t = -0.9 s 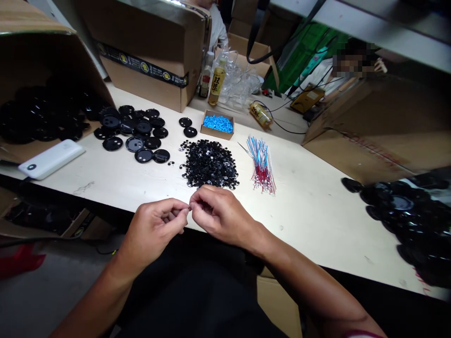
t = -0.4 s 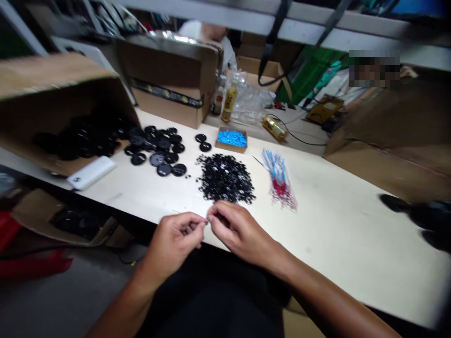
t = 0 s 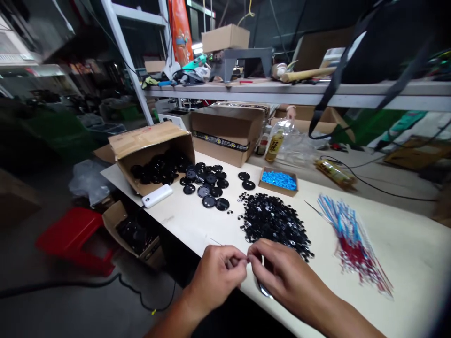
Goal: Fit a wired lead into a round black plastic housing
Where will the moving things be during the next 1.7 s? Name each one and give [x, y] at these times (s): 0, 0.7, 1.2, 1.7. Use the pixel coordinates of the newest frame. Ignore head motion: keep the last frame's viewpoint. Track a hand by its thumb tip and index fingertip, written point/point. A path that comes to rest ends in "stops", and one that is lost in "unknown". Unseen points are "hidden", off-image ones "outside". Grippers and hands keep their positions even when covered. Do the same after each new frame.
left hand: [247, 265]/[253, 271] [248, 264]/[248, 263] [246, 266]/[243, 263] [248, 265]/[242, 261]
right hand: [253, 258]/[252, 268] [253, 260]/[251, 266] [253, 264]/[250, 266] [256, 251]/[255, 249]

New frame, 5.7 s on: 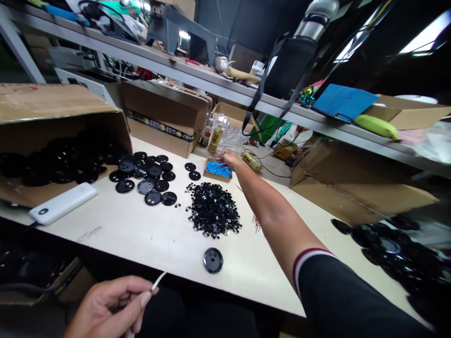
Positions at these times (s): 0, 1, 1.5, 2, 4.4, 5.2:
thin wire lead with white sleeve: hidden [194, 281] [211, 288] [207, 300] [297, 329] [327, 334]
right hand: [216, 151]/[216, 154] [199, 282]/[197, 282] [210, 297]/[208, 295] [212, 305]/[204, 302] outside outside

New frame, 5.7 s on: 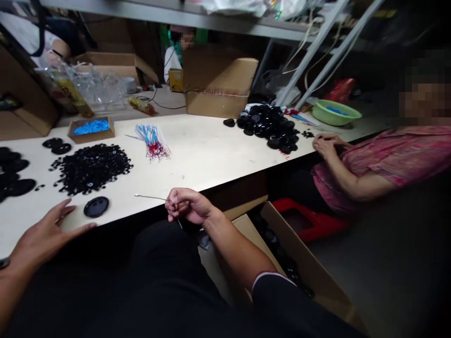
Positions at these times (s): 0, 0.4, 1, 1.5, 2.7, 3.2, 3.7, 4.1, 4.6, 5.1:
thin wire lead with white sleeve: [162, 199] [157, 199] [145, 198] [124, 196] [89, 221] [69, 221] [66, 221] [60, 218] [52, 223] [61, 240]
round black plastic housing: [97, 207] [97, 207] [97, 207] [95, 210] [56, 229] [54, 231] [56, 233] [60, 232] [59, 233] [53, 239]
right hand: [175, 201]/[177, 203] [170, 201]/[172, 204] [152, 196]/[157, 203] [129, 192]/[137, 200] [95, 219]/[95, 223] [84, 217]/[81, 222] [81, 215]/[80, 221] [72, 212]/[80, 217] [60, 222]/[80, 221] [68, 239]/[74, 241]

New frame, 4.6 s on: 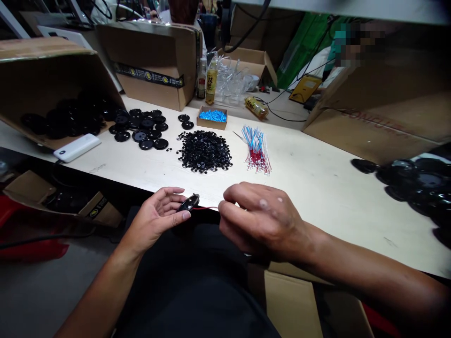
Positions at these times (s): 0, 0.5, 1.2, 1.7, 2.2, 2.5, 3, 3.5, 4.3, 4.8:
thin wire lead with white sleeve: [211, 207] [215, 229] [212, 224] [203, 197] [193, 191] [192, 193] [193, 196] [195, 198] [197, 198] [198, 202]
round black plastic housing: [189, 204] [195, 214] [201, 208] [194, 187] [186, 184] [186, 185] [187, 190] [189, 194] [189, 200] [189, 206]
left hand: [192, 212]/[184, 192] [201, 229]/[191, 197] [203, 225]/[202, 216] [197, 198]/[194, 192] [188, 193]/[187, 188] [187, 195]/[186, 189] [188, 201]/[188, 195] [190, 205]/[189, 201] [186, 212]/[186, 207] [183, 217]/[183, 212]
right hand: [223, 215]/[229, 219] [221, 233]/[222, 237] [212, 223]/[209, 227] [207, 201]/[206, 198] [200, 193]/[195, 192] [197, 194]/[196, 198] [198, 197]/[198, 200] [201, 199]/[199, 202] [203, 201]/[201, 204] [203, 203]/[203, 206]

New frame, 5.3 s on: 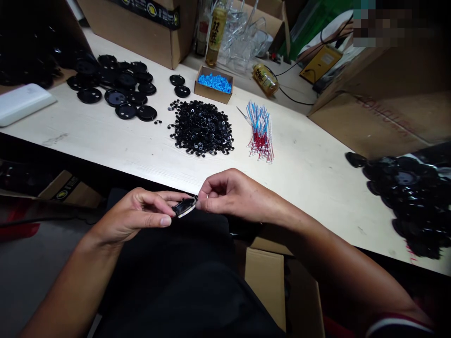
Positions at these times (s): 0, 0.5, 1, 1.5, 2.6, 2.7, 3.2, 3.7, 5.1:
thin wire lead with white sleeve: [196, 201] [192, 206] [183, 217] [188, 204] [200, 199] [200, 199] [205, 196] [202, 192] [196, 195]
round black plastic housing: [184, 207] [181, 210] [174, 217] [181, 202] [191, 199] [190, 198] [193, 192] [186, 189] [183, 196]
left hand: [173, 221]/[176, 215] [165, 224]/[169, 218] [158, 225]/[164, 221] [172, 213]/[176, 206] [195, 208]/[194, 202] [201, 205]/[197, 204] [202, 199]/[197, 199] [192, 197]/[184, 194] [178, 202]/[173, 199]
right hand: [199, 208]/[202, 208] [193, 214]/[199, 208] [188, 219]/[184, 215] [191, 210]/[192, 205] [201, 206]/[196, 205] [203, 206]/[197, 205] [209, 200]/[198, 200] [209, 197]/[206, 195] [196, 202]/[192, 190]

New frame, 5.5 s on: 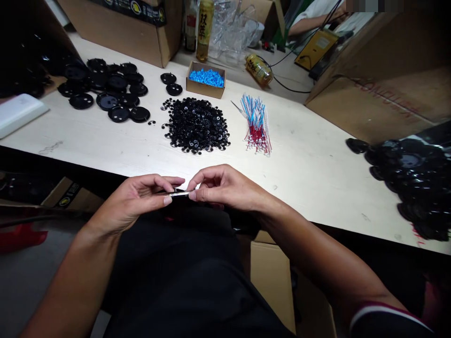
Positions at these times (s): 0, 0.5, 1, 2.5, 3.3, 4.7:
thin wire lead with white sleeve: [186, 192] [192, 185] [190, 180] [186, 185] [184, 175] [183, 184]
round black plastic housing: [176, 192] [179, 186] [176, 182] [175, 188] [163, 182] [167, 190]
left hand: [175, 197]/[173, 193] [184, 189]/[179, 188] [178, 187]/[172, 185] [172, 194]/[166, 193] [158, 188]/[152, 186] [156, 198]/[152, 195]
right hand: [189, 197]/[188, 193] [190, 191]/[185, 185] [197, 185]/[197, 188] [189, 188]/[193, 192] [194, 178]/[194, 174] [180, 188]/[189, 189]

